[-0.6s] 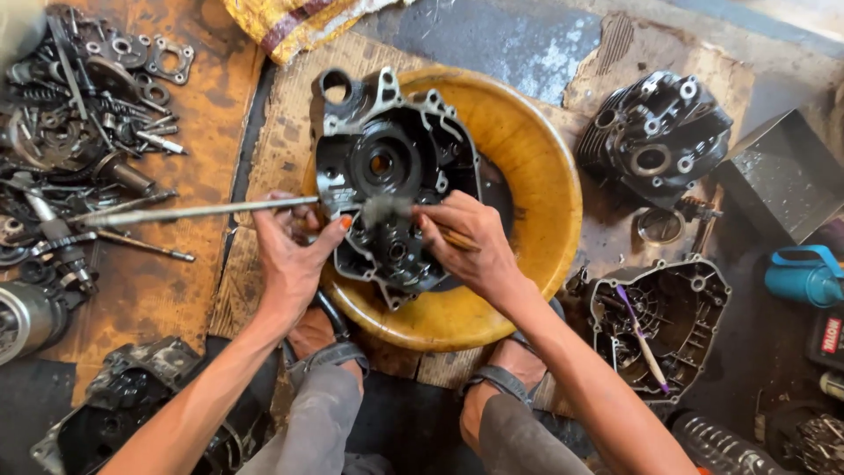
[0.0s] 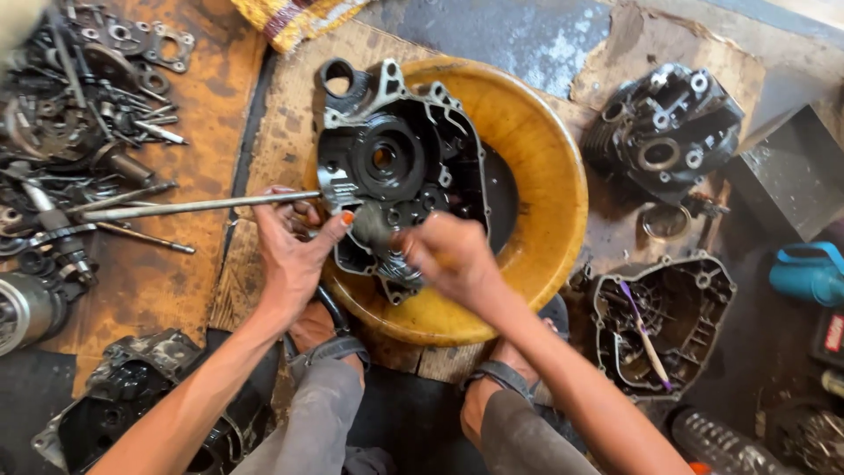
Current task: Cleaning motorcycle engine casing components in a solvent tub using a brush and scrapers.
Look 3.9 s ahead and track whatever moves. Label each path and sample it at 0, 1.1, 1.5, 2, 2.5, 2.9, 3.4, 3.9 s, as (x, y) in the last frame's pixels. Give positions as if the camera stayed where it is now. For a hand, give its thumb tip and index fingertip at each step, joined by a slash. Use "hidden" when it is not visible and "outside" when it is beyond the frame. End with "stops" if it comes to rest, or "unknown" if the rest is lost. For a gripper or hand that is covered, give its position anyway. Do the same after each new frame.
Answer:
black engine crankcase half with long stud: (398, 178) (401, 179) (400, 181) (405, 192) (425, 189) stops
wooden-handled cleaning brush: (393, 240) (520, 203) (500, 210) (519, 224) (481, 165) (466, 180) (487, 157) (478, 154)
left hand: (348, 218)/(292, 187) (350, 219)/(292, 191) (352, 219)/(292, 192) (386, 214)/(311, 179) (427, 199)/(363, 141) (429, 196)/(364, 137) stops
right hand: (413, 242)/(409, 238) (524, 200)/(517, 189) (505, 204)/(495, 198) (528, 239)/(526, 224) (481, 178)/(474, 156) (480, 181)/(467, 161) (485, 157)/(479, 135) (483, 162)/(478, 144)

